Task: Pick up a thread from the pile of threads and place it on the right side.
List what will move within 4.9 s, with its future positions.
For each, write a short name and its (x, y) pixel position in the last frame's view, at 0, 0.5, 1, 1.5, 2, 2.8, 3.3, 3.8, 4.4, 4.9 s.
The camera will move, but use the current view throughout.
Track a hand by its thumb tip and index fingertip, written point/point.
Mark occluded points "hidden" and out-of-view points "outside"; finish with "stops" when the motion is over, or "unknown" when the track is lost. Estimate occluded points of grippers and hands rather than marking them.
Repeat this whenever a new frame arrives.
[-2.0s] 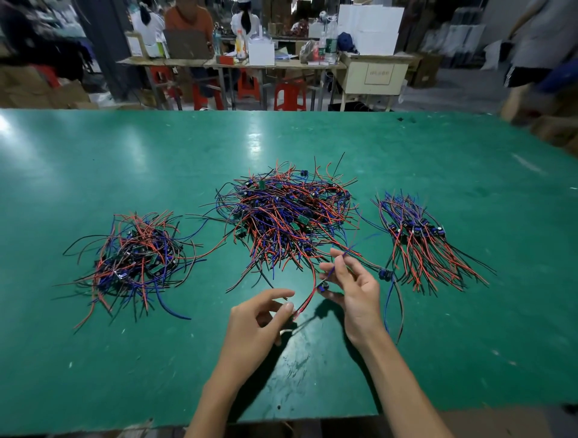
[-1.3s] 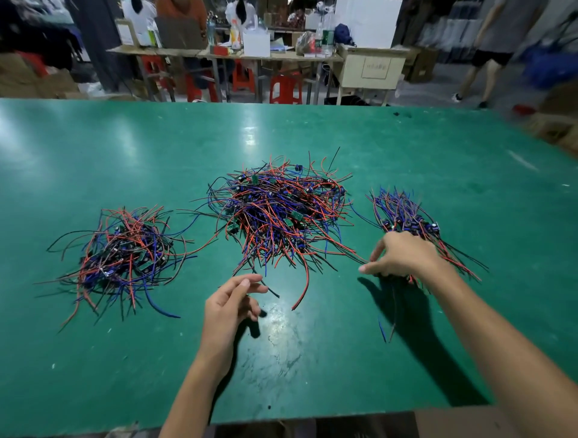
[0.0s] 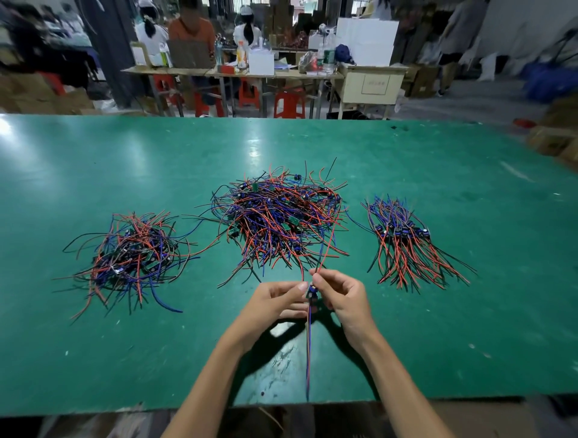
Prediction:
small circuit board with red, black and blue wires: (312, 292) (309, 295) (303, 298) (307, 298) (286, 280) (311, 277) (332, 290) (308, 298) (307, 310) (306, 304)
left hand: (307, 285)/(315, 283) (312, 286)/(323, 294) (303, 281)/(313, 290) (309, 286)/(318, 298) (288, 267)/(298, 268) (307, 286)/(306, 278) (308, 271)/(320, 281) (310, 286)/(319, 289) (313, 298)/(319, 303) (310, 290)/(321, 299)
right hand: (313, 277)/(310, 275) (312, 277)/(310, 277) (306, 273)/(297, 276) (321, 240)/(309, 239) (311, 256)/(312, 250) (326, 264)/(316, 269) (331, 267)/(323, 278) (312, 275)/(302, 277) (321, 256)/(307, 260) (305, 272)/(293, 284)

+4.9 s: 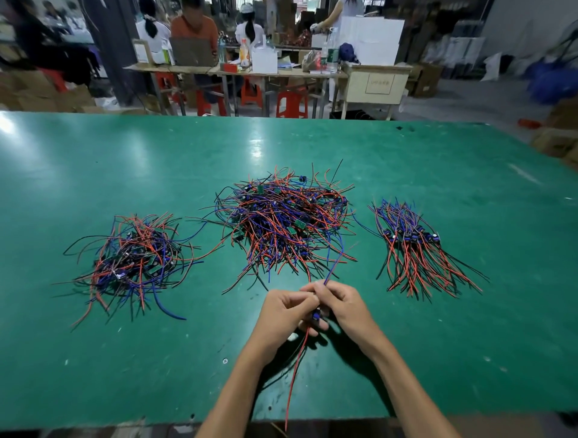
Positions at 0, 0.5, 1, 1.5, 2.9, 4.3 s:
small circuit board with red, black and blue wires: (315, 315) (325, 293) (329, 286) (332, 287) hidden hidden
small circuit board with red, black and blue wires: hidden hidden hidden hidden (308, 251) (313, 293)
left hand: (318, 299)/(329, 308) (301, 305)/(305, 304) (304, 306)/(307, 295) (293, 292)/(290, 284) (273, 282)/(283, 283) (299, 318)/(305, 296)
right hand: (313, 280)/(301, 293) (337, 271)/(324, 271) (345, 275)/(342, 255) (348, 266)/(344, 265) (320, 262)/(324, 274) (320, 269)/(313, 274)

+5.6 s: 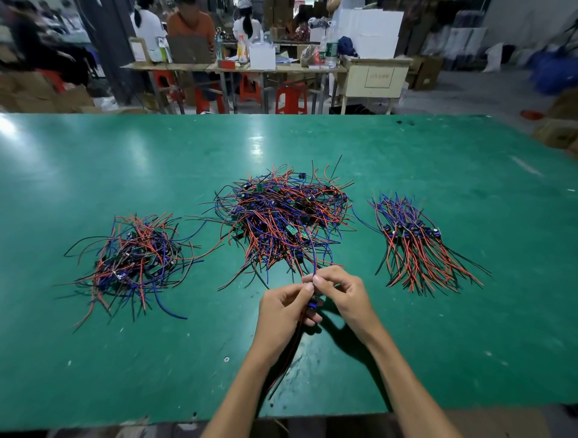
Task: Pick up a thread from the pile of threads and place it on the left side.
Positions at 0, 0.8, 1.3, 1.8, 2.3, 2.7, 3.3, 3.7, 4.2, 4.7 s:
small circuit board with red, black and blue wires: (312, 304) (314, 314) (315, 324) (298, 270) (342, 275) (313, 301) (316, 314) (321, 330) (317, 295) (320, 279)
left hand: (311, 286)/(321, 293) (316, 294)/(319, 306) (324, 306)/(324, 318) (287, 264)/(283, 262) (289, 279)/(294, 274) (312, 288)/(326, 296) (318, 298)/(327, 317) (328, 318)/(334, 329) (313, 289)/(324, 306) (298, 295)/(302, 289)
right hand: (315, 276)/(307, 278) (322, 270)/(311, 274) (347, 257)/(334, 257) (301, 284)/(306, 282) (341, 264)/(338, 275) (312, 279)/(313, 282) (313, 281)/(307, 293) (345, 263)/(333, 266) (334, 264)/(324, 273) (345, 263)/(334, 258)

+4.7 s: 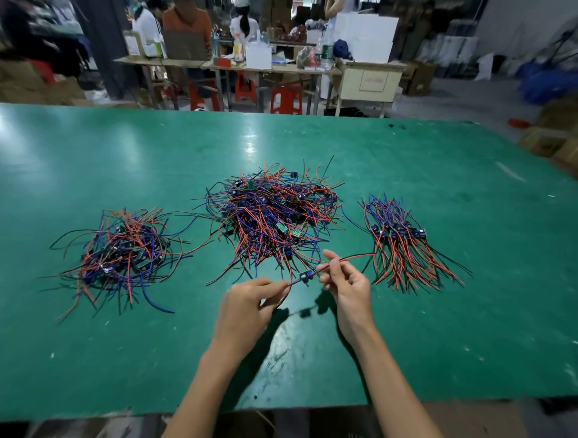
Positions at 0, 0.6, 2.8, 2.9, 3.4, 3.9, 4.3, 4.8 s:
small circuit board with red, black and blue wires: (307, 275) (309, 272) (389, 227) hidden hidden hidden hidden hidden
small circuit board with red, black and blue wires: hidden hidden hidden hidden (308, 245) (310, 257) (282, 267) (280, 274)
left hand: (284, 290)/(289, 284) (286, 284)/(285, 286) (234, 275)/(238, 267) (235, 275)/(240, 267) (238, 278)/(243, 269) (250, 276)/(257, 272) (283, 270)/(295, 268) (281, 277)/(286, 276)
right hand: (331, 260)/(322, 255) (336, 261)/(332, 256) (392, 223)/(379, 230) (389, 217)/(373, 228) (304, 242)/(308, 241) (323, 250)/(322, 253) (296, 283)/(302, 270) (293, 288)/(295, 288)

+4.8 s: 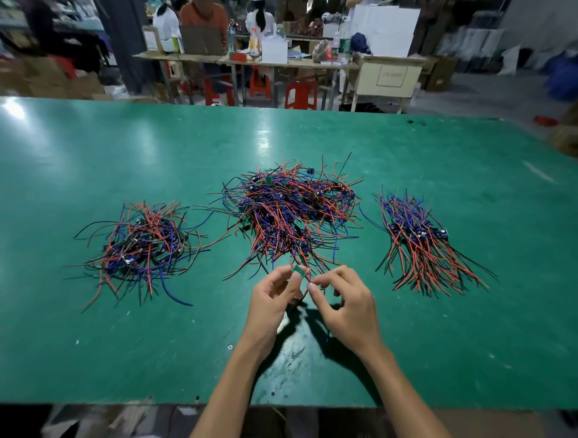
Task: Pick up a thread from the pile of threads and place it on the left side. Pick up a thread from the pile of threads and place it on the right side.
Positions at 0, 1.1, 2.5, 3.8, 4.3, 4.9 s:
small circuit board with red, black and blue wires: (299, 271) (150, 229) hidden hidden hidden hidden
small circuit board with red, black and blue wires: hidden (315, 255) (328, 292) (326, 305) (319, 307) (322, 311)
left hand: (300, 275)/(305, 273) (186, 239)/(180, 224) (334, 309)/(333, 306) (332, 288)/(335, 283) (323, 290)/(331, 288) (328, 296)/(333, 301)
right hand: (312, 286)/(314, 285) (300, 291)/(307, 293) (332, 276)/(322, 280) (334, 279)/(331, 277) (325, 282)/(316, 283) (346, 252)/(334, 256)

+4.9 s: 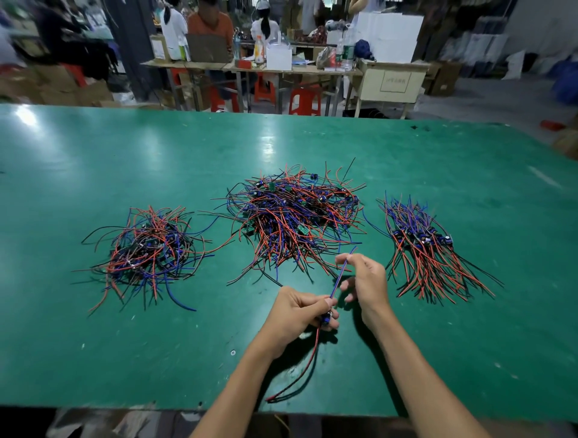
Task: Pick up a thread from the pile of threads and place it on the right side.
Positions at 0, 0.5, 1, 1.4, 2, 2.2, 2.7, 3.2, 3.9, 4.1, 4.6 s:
small circuit board with red, black and blue wires: (324, 318) (299, 272) (324, 272) (334, 279) (325, 296) (324, 301) (321, 307) (319, 304) (319, 282) (320, 287) (311, 281)
left hand: (331, 302)/(336, 308) (292, 259)/(299, 255) (312, 273)/(300, 272) (260, 275)/(201, 287) (327, 281)/(335, 290) (327, 287)/(334, 295) (329, 308)/(328, 316) (325, 298)/(331, 311) (295, 291)/(296, 295) (293, 295)/(294, 291) (286, 282)/(288, 293)
right hand: (348, 258)/(336, 262) (298, 294)/(308, 285) (338, 268)/(333, 280) (344, 268)/(345, 278) (332, 272)/(323, 274) (331, 277)/(316, 278) (341, 277)/(327, 282) (340, 269)/(325, 276) (350, 270)/(341, 264) (349, 273)/(341, 264) (332, 277)/(331, 276)

